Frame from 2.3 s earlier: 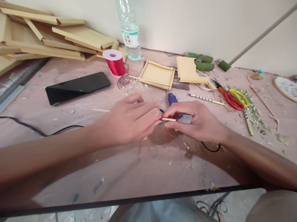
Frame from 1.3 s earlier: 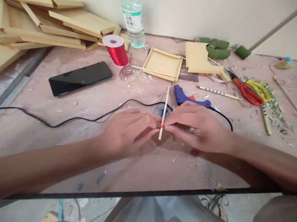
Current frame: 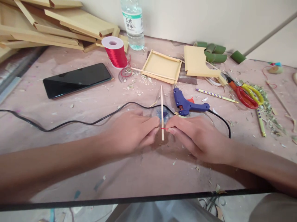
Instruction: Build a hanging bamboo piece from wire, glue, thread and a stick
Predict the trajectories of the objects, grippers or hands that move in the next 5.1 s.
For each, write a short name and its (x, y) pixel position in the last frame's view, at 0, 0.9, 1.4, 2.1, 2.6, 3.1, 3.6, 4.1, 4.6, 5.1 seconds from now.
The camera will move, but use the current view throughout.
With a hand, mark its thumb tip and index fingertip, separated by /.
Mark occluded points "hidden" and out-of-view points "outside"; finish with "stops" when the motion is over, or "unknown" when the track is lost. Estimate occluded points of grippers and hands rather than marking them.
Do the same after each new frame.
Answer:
thin wooden stick: (162, 113) (156, 121) (154, 124) (157, 118) (152, 124) (149, 125) (175, 136) (157, 149) (160, 145) (157, 147)
short red thread: (163, 128) (162, 140) (162, 142) (163, 135) (161, 142) (162, 141) (204, 130) (173, 118) (172, 118) (170, 123)
pale green bamboo tube: hidden (183, 122) (183, 126) (182, 126) (182, 126) (182, 129) (182, 132) (181, 135) (178, 133) (175, 131)
left hand: (156, 126)/(149, 135) (159, 139)/(151, 150) (152, 142)/(142, 152) (158, 136)/(155, 147) (155, 142)/(145, 152) (155, 144)/(151, 154) (205, 130)/(181, 146) (176, 124)/(171, 131) (176, 124)/(169, 119) (176, 128)/(170, 126)
right hand: (170, 131)/(168, 134) (170, 141)/(167, 144) (171, 143)/(173, 152) (168, 139)/(168, 139) (171, 143)/(170, 148) (172, 142)/(170, 144) (196, 139)/(193, 145) (174, 120)/(174, 131) (172, 123)/(173, 132) (171, 128)/(169, 134)

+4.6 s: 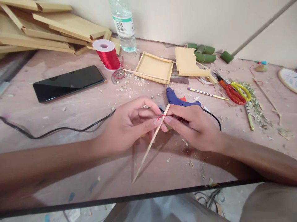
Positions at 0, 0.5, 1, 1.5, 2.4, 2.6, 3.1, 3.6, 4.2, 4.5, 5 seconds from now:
thin wooden stick: (152, 142) (149, 145) (136, 142) (143, 155) (129, 143) (120, 145) (113, 149) (116, 149) (147, 148) (153, 151) (155, 152)
short red thread: (163, 116) (161, 121) (162, 120) (162, 125) (160, 117) (161, 121) (162, 122) (163, 124) (157, 107) (158, 110) (159, 110)
pale green bamboo tube: (169, 130) (167, 128) (167, 128) (166, 128) (166, 128) (166, 127) hidden hidden (174, 123) stops
left hand: (166, 121)/(160, 117) (167, 125)/(161, 123) (163, 123)/(159, 126) (164, 126)/(157, 128) (161, 122)/(157, 124) (161, 124)/(158, 125) (161, 132)/(161, 132) (165, 131)/(160, 133) (163, 117)/(156, 116) (164, 122)/(158, 123) (161, 120)/(158, 127)
right hand: (163, 120)/(165, 130) (163, 125)/(162, 131) (163, 124)/(162, 127) (165, 124)/(165, 130) (161, 121)/(163, 124) (162, 121)/(162, 123) (165, 127)/(162, 128) (162, 122)/(161, 120) (166, 117)/(162, 114) (162, 118)/(161, 116) (163, 119)/(163, 120)

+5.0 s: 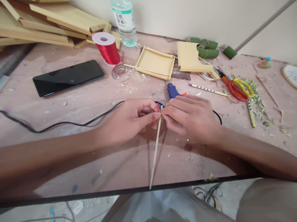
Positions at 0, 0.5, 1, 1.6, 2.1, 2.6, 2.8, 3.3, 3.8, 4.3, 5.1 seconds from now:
thin wooden stick: (156, 147) (156, 148) (142, 148) (141, 149) (149, 149) (133, 149) (119, 154) (115, 137) (119, 141) (140, 141) (161, 143)
short red thread: (161, 105) (161, 106) (155, 111) (155, 103) (156, 102) (155, 103) (156, 103) (155, 101) (157, 100) (155, 98) (153, 98)
pale green bamboo tube: (176, 118) (176, 119) (171, 115) (170, 116) (169, 113) hidden hidden hidden (172, 117) (173, 117) (170, 118)
left hand: (162, 115)/(159, 122) (159, 117)/(156, 121) (155, 116)/(151, 118) (156, 112)/(152, 114) (156, 109)/(154, 113) (160, 108)/(157, 113) (159, 107)/(156, 112) (159, 104)/(157, 107) (160, 103)/(156, 107) (158, 104)/(155, 108) (160, 100)/(153, 104)
right hand: (165, 115)/(165, 115) (167, 114)/(166, 119) (163, 115)/(162, 116) (161, 108)/(160, 110) (160, 105)/(158, 106) (163, 106)/(162, 109) (163, 105)/(162, 109) (159, 105)/(159, 105) (160, 99)/(157, 103) (152, 100)/(159, 105) (151, 102)/(157, 105)

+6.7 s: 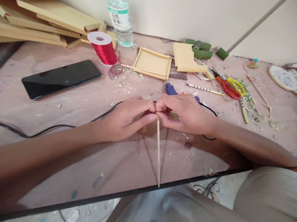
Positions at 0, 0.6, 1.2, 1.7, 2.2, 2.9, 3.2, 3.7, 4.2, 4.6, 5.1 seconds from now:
thin wooden stick: (159, 147) (158, 146) (167, 154) (166, 137) (164, 138) (161, 147) (157, 147) (154, 147) (156, 147) (156, 145) (161, 160)
pale green bamboo tube: (174, 115) (174, 116) (169, 121) hidden hidden (175, 115) (176, 114) (176, 115) (175, 116) hidden hidden
left hand: (157, 116)/(152, 121) (159, 108)/(150, 124) (160, 111)/(147, 121) (152, 112)/(147, 121) (152, 108)/(147, 119) (153, 114)/(151, 116) (150, 117)/(150, 117) (150, 116)/(149, 117) (150, 117)/(150, 117) (149, 115)/(148, 117) (153, 113)/(151, 115)
right hand: (161, 114)/(164, 116) (158, 113)/(162, 114) (153, 109)/(160, 114) (156, 110)/(159, 110) (158, 109)/(158, 112) (158, 113)/(159, 115) (159, 114)/(159, 116) (158, 114)/(159, 114) (158, 113)/(159, 115) (161, 112)/(155, 111) (161, 112)/(155, 110)

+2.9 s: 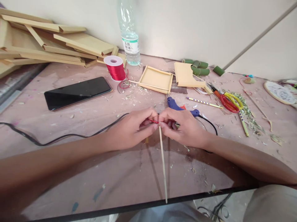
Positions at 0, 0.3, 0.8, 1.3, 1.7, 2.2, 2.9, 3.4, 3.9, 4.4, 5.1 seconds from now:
thin wooden stick: (163, 159) (158, 159) (155, 159) (158, 159) (158, 157) (162, 172) (174, 168) (157, 161) (164, 153) (160, 155) (151, 153)
short red thread: (156, 122) (156, 123) (156, 124) (156, 123) (155, 124) (155, 123) (155, 117) (157, 115) (159, 122) (159, 122) (156, 125)
pale green bamboo tube: (176, 127) (177, 127) (177, 128) (176, 128) hidden hidden (174, 130) (172, 131) (173, 135) (169, 136) (161, 126)
left hand: (156, 125)/(154, 128) (152, 128)/(152, 129) (153, 127)/(152, 129) (152, 128)/(152, 129) (152, 127)/(151, 128) (155, 125)/(153, 126) (160, 117)/(153, 121) (161, 114)/(154, 118) (156, 122)/(154, 125) (156, 121)/(154, 125) (151, 132)/(146, 126)
right hand: (161, 125)/(161, 127) (161, 126)/(161, 128) (160, 126)/(161, 126) (160, 126)/(161, 127) (163, 124)/(157, 124) (163, 124)/(158, 122) (165, 125)/(156, 121) (164, 119)/(155, 117) (157, 128)/(162, 125) (157, 128)/(163, 126) (168, 123)/(163, 122)

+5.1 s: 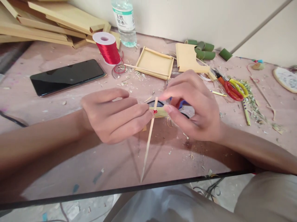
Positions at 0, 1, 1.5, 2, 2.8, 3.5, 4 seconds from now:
thin wooden stick: (149, 139) (126, 165) (112, 142) (114, 145) (130, 137) (128, 133) (128, 135)
short red thread: (155, 112) (157, 120) (159, 117) stops
left hand: (149, 118)/(144, 113) (148, 127)/(148, 121) (152, 118)/(146, 118) unknown
right hand: (167, 108)/(161, 107) (160, 117)/(159, 118) (165, 117)/(164, 117) (165, 115)/(165, 116) (163, 114)/(164, 114) (163, 114)/(165, 115) (161, 116)/(164, 114)

